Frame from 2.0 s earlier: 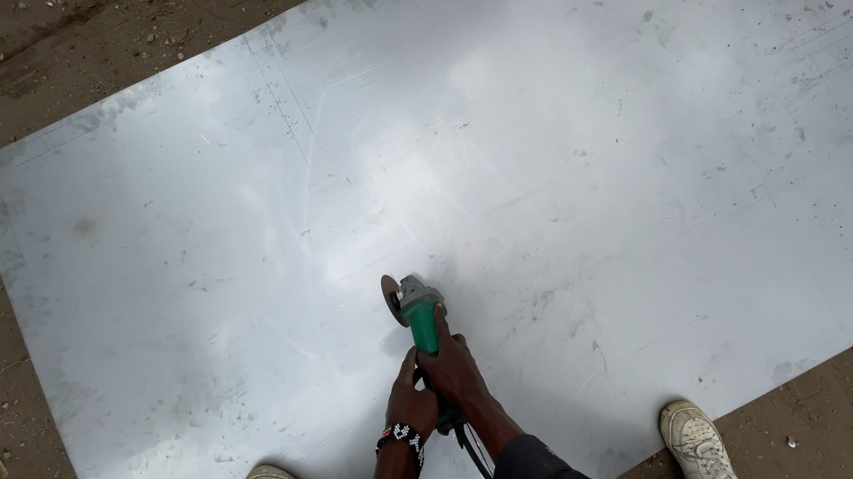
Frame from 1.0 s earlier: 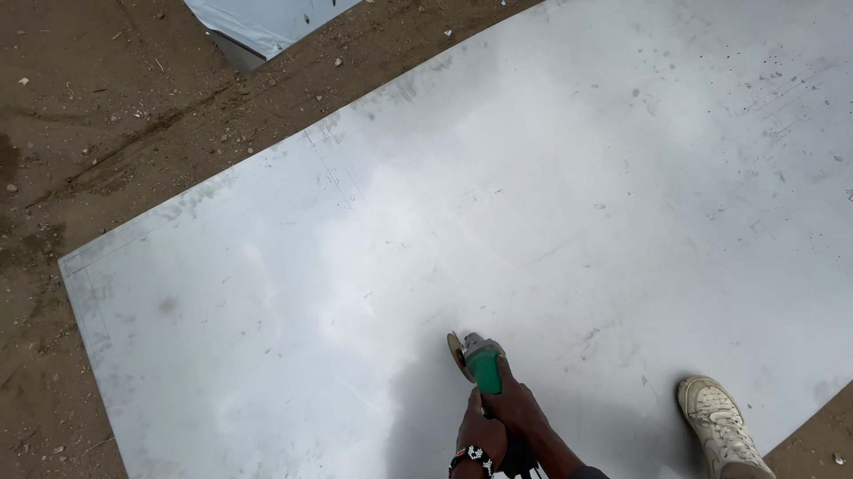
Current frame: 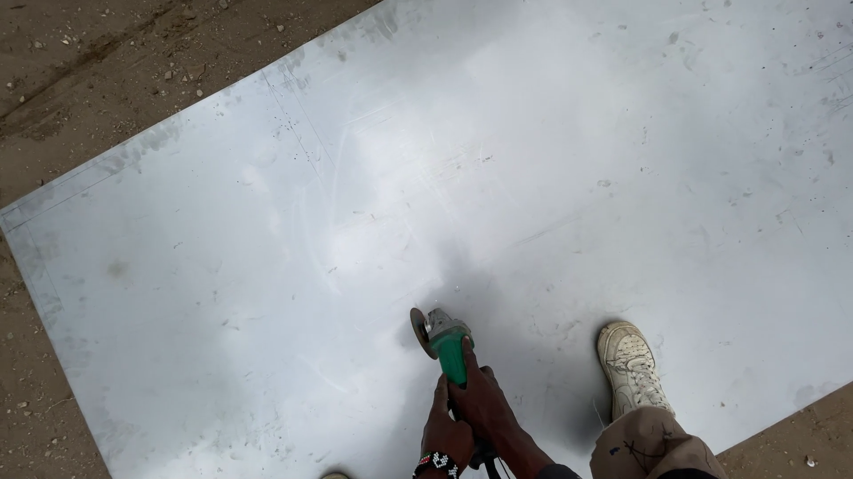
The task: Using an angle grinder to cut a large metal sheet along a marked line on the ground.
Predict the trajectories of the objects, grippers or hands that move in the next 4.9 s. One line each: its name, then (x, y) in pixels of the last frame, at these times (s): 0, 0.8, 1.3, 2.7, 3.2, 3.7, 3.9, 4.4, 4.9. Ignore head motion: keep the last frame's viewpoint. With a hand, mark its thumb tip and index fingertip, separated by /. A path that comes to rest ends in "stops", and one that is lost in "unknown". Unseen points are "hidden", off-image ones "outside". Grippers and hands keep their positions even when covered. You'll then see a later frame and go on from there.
green angle grinder: (449, 351) (434, 338) (436, 338) (435, 331) (436, 328) (423, 318) (425, 317) (417, 308) (407, 288)
left hand: (452, 440)/(437, 389) (435, 416)/(421, 365) (441, 413)/(430, 361) (439, 398)/(430, 349) (441, 400)/(431, 351) (432, 389)/(423, 341) (434, 390)/(425, 342) (424, 379)/(415, 331) (411, 354)/(403, 309)
right hand: (445, 376)/(468, 336) (436, 371)/(458, 325) (435, 364)/(460, 322) (435, 355)/(455, 313) (434, 352)/(455, 311) (425, 343)/(445, 299) (427, 344)/(448, 300) (417, 331)/(440, 289) (405, 310)/(430, 270)

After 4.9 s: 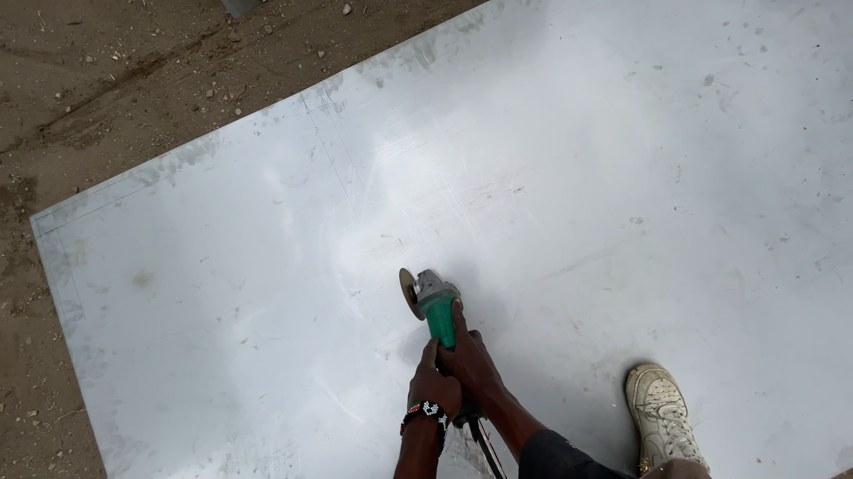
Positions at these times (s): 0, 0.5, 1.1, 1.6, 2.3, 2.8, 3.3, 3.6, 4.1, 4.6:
green angle grinder: (439, 315) (445, 326) (454, 343) (443, 322) (450, 328) (441, 315) (436, 301) (433, 294) (451, 308) (431, 293)
left hand: (442, 387)/(433, 337) (448, 400)/(440, 350) (459, 413)/(451, 363) (450, 396)/(442, 347) (456, 396)/(444, 349) (446, 383)/(437, 335) (440, 376)/(433, 327) (434, 362)/(428, 317) (457, 356)/(446, 317) (426, 353)/(429, 317)
right hand: (435, 339)/(461, 298) (443, 352)/(468, 309) (452, 366)/(474, 325) (444, 349)/(467, 307) (447, 350)/(470, 312) (439, 336)/(463, 295) (436, 331)/(458, 289) (432, 322)/(453, 281) (447, 329)/(462, 279) (426, 324)/(452, 279)

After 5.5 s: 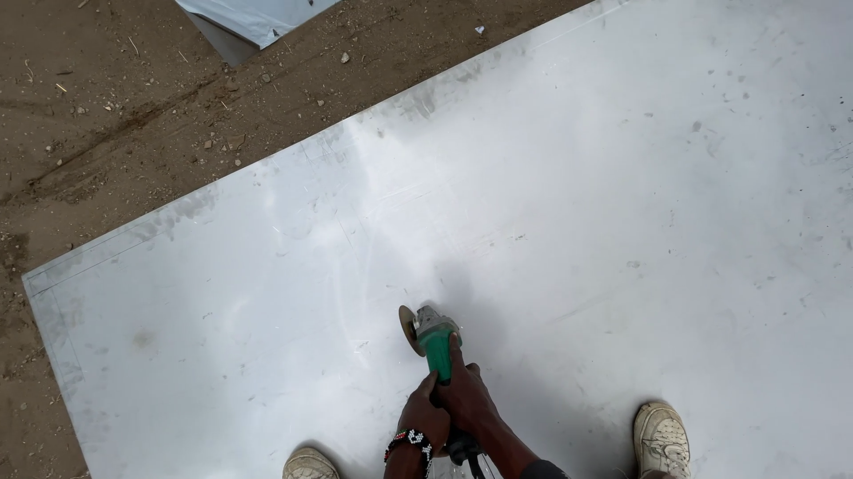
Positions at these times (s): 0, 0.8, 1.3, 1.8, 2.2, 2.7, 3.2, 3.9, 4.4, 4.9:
green angle grinder: (436, 347) (432, 346) (433, 346) (423, 332) (419, 321) (414, 310) (426, 336) (427, 332) (421, 327) (433, 335)
left hand: (433, 421)/(435, 373) (429, 414)/(430, 367) (433, 414)/(431, 367) (425, 399)/(421, 354) (420, 391)/(417, 344) (416, 378)/(413, 333) (426, 403)/(424, 357) (427, 398)/(422, 355) (424, 392)/(420, 349) (431, 394)/(426, 352)
right hand: (450, 385)/(471, 335) (434, 378)/(455, 325) (435, 380)/(455, 328) (424, 363)/(446, 314) (418, 352)/(442, 305) (414, 340)/(437, 294) (425, 366)/(449, 316) (425, 366)/(445, 316) (424, 359)/(444, 309) (431, 365)/(450, 316)

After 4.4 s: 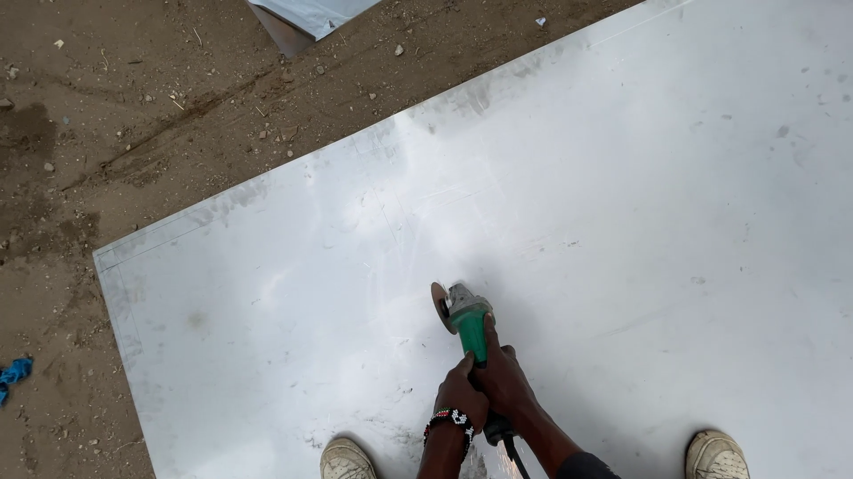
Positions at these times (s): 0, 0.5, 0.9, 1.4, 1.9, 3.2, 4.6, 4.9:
green angle grinder: (469, 327) (480, 337) (470, 323) (467, 322) (449, 354) (459, 311) (456, 286) (464, 302)
left hand: (470, 395)/(466, 349) (477, 397)/(471, 353) (470, 391)/(465, 346) (466, 393)/(462, 343) (438, 432)/(445, 381) (468, 384)/(445, 337) (465, 357)/(438, 318) (470, 379)/(444, 337)
right hand: (472, 361)/(493, 311) (478, 368)/(498, 318) (471, 358)/(493, 308) (468, 355)/(490, 305) (446, 387)/(477, 341) (455, 340)/(485, 294) (449, 321)/(477, 274) (457, 339)/(486, 294)

